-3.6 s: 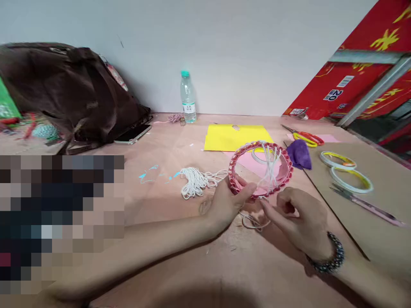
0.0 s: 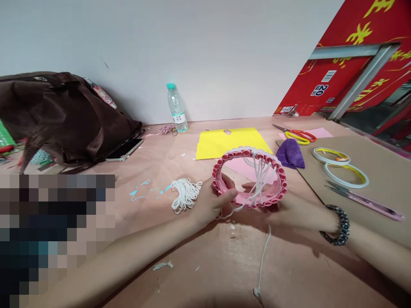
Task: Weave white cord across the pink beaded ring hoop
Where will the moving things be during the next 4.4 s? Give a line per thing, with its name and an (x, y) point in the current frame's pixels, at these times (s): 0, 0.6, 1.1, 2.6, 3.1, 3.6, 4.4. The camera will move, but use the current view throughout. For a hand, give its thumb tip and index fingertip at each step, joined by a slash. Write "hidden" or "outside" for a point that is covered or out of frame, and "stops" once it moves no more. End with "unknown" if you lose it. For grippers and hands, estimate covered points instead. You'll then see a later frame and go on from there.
pink ruffled ring hoop: (249, 178) (236, 158) (238, 159) (250, 178) (245, 173) (253, 181) (245, 169)
long white cord: (186, 194) (220, 213) (219, 212) (187, 193) (185, 193) (204, 195) (246, 199)
left hand: (240, 190)/(232, 191) (230, 167)/(222, 171) (230, 167)/(225, 177) (239, 187)/(231, 189) (234, 183)/(227, 187) (241, 189)/(231, 188) (234, 177)/(227, 180)
right hand: (253, 218)/(243, 201) (264, 188)/(260, 185) (274, 174)/(274, 179) (292, 163)/(284, 160) (294, 161)/(289, 166) unknown

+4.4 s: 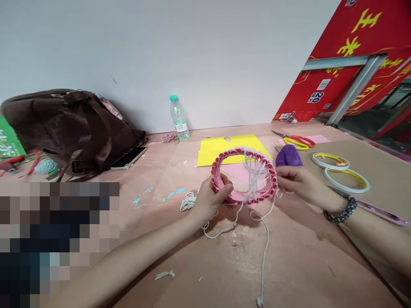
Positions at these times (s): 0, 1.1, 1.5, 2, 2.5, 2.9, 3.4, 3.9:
pink ruffled ring hoop: (245, 175) (245, 179) (246, 178) (247, 180) (246, 177) (253, 189) (294, 143) (303, 139)
long white cord: (247, 205) (286, 184) (289, 189) (291, 182) (292, 182) (295, 183) (238, 208) (238, 212)
left hand: (234, 184)/(228, 187) (234, 186)/(228, 189) (235, 186)/(228, 190) (236, 187)/(230, 190) (236, 185)/(228, 188) (243, 195)/(235, 194) (224, 194)/(225, 197) (184, 160)/(183, 155)
right hand: (271, 180)/(270, 187) (286, 173)/(278, 168) (278, 169)/(278, 175) (263, 211)/(255, 208) (306, 157)/(304, 163) (257, 231)/(241, 208) (288, 163)/(277, 165) (294, 158)/(285, 158)

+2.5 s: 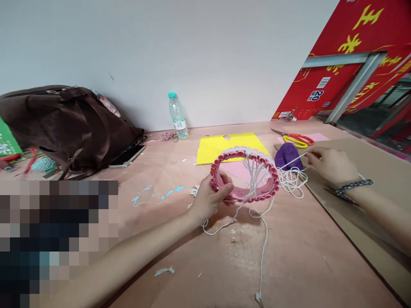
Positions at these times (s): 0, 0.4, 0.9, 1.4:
pink ruffled ring hoop: (245, 175) (252, 187) (293, 141) (302, 137)
long white cord: (291, 180) (293, 181) (237, 206) (237, 210)
left hand: (235, 183)/(227, 186) (242, 193)/(234, 192) (224, 192)/(224, 195) (183, 158)/(182, 153)
right hand: (305, 156)/(302, 161) (255, 228)/(240, 205) (287, 161)/(276, 163) (293, 156)/(284, 156)

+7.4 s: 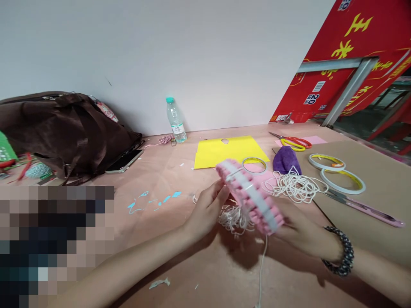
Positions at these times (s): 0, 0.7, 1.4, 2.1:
pink ruffled ring hoop: (250, 196) (309, 129) (278, 153) (286, 143)
right hand: (254, 223)/(248, 226) (297, 155)/(290, 163) (286, 181)/(275, 190) (289, 163)/(283, 170)

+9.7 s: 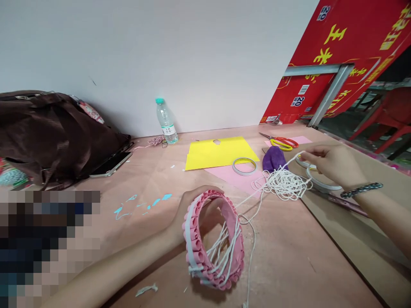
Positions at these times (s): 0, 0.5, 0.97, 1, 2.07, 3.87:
pink ruffled ring hoop: hidden hidden (233, 203) (233, 199) (225, 180) (236, 188)
right hand: (300, 153)/(300, 157) (288, 162)/(286, 169) (250, 245)/(237, 220) (249, 256)/(236, 231) (257, 196)/(256, 201) (271, 295)/(248, 298)

